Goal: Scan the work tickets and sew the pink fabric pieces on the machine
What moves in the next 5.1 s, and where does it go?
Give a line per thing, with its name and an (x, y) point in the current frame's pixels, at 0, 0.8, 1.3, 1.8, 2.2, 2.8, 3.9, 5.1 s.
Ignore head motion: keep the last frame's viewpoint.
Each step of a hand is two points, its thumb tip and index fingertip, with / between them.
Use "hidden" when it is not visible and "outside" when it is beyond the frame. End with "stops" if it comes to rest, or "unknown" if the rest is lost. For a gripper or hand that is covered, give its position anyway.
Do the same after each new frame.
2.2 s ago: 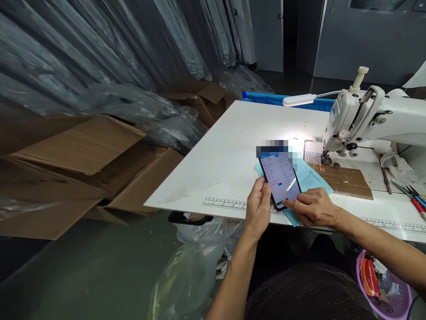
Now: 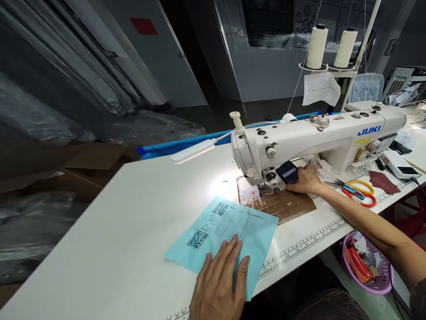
black smartphone: (287, 172) (291, 177) (292, 178) (292, 180) (281, 231) (164, 260) (152, 262) (153, 264)
right hand: (286, 187)/(296, 174) (290, 179)/(297, 168) (290, 183)/(300, 166) (295, 200)/(304, 171) (287, 267)/(296, 207) (168, 300)/(199, 219) (173, 301)/(171, 253) (129, 261)/(166, 253)

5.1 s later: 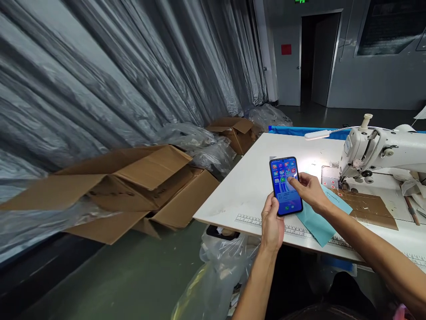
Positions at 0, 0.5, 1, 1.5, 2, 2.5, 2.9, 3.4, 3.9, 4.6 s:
black smartphone: (286, 186) (286, 188) (285, 187) (284, 187) (284, 186) (286, 186) (288, 187) (289, 188) (295, 189) (296, 191)
left hand: (277, 194)/(281, 189) (279, 194)/(281, 188) (278, 194)/(281, 188) (278, 194)/(280, 189) (277, 193)/(280, 188) (279, 194)/(281, 188) (280, 196)/(283, 188) (280, 198)/(284, 190) (286, 197)/(289, 191) (287, 198)/(291, 191)
right hand: (286, 177)/(291, 184) (302, 183)/(298, 181) (312, 190)/(301, 183) (312, 193)/(294, 191) (315, 190)/(300, 188) (295, 201)/(295, 184) (289, 209)/(292, 187) (298, 199)/(293, 193) (305, 204)/(297, 192) (307, 200)/(297, 197)

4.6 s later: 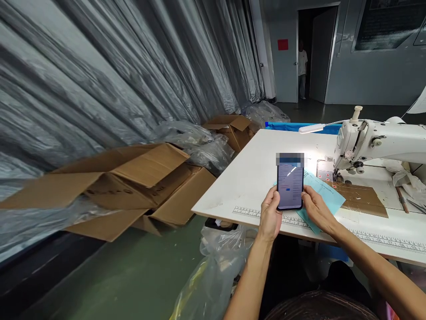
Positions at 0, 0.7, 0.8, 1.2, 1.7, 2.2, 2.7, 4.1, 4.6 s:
black smartphone: (290, 182) (288, 183) (289, 182) (289, 183) (310, 190) (376, 195) (362, 172) (368, 176) (368, 176)
light blue work ticket with QR codes: (322, 199) (322, 199) (322, 199) (322, 199) (322, 199) (322, 199) (314, 184) (312, 216) (312, 225)
pen: (401, 199) (401, 199) (401, 199) (401, 199) (401, 199) hidden hidden (397, 199) (373, 213)
left hand: (281, 188)/(286, 183) (279, 188)/(284, 183) (279, 188)/(283, 183) (281, 189)/(285, 184) (297, 203)/(302, 196) (312, 213)/(314, 198) (313, 209)/(313, 200) (336, 242)/(325, 217) (331, 249)/(326, 224)
right hand: (301, 191)/(292, 189) (301, 193)/(290, 189) (301, 192)/(290, 189) (293, 197)/(294, 179) (297, 216)/(310, 183) (371, 211)/(383, 194) (353, 180)/(365, 174) (401, 199)/(401, 195) (354, 207)/(356, 208)

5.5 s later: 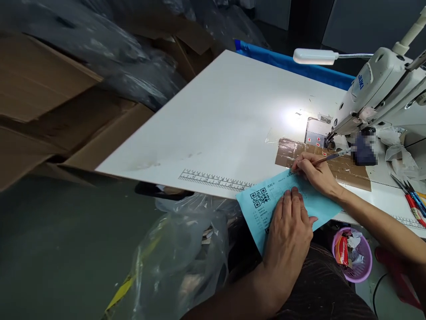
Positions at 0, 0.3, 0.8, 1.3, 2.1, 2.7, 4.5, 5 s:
left hand: (311, 212)/(298, 192) (312, 211)/(298, 194) (308, 210)/(299, 198) (306, 212)/(298, 198) (306, 211)/(299, 199) (312, 210)/(299, 195) (310, 225)/(304, 192) (310, 225)/(304, 192)
right hand: (299, 163)/(294, 172) (296, 168)/(294, 178) (293, 173)/(296, 184) (294, 173)/(300, 183) (295, 170)/(299, 182) (298, 167)/(301, 180) unknown

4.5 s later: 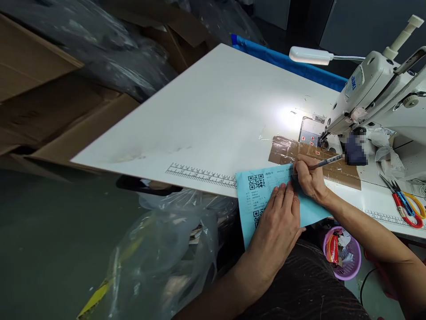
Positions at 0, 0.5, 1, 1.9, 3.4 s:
pen: hidden hidden (319, 165) hidden (304, 185)
left hand: (302, 223)/(296, 190) (302, 222)/(297, 190) (302, 225)/(296, 189) (303, 226)/(295, 189) (290, 213)/(290, 192)

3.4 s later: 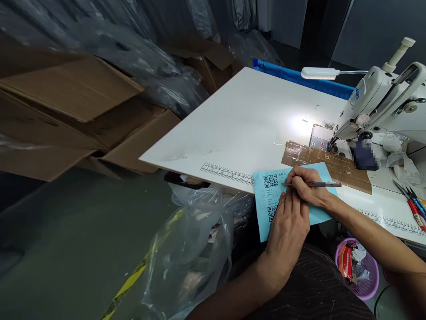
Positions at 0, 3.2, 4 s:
light blue work ticket with QR codes: (293, 199) hidden outside
clear plastic bag of pink fabric pieces: (188, 260) (155, 276) (185, 268)
right hand: (293, 178)/(290, 186) (168, 215)/(181, 222) (189, 227)/(202, 228)

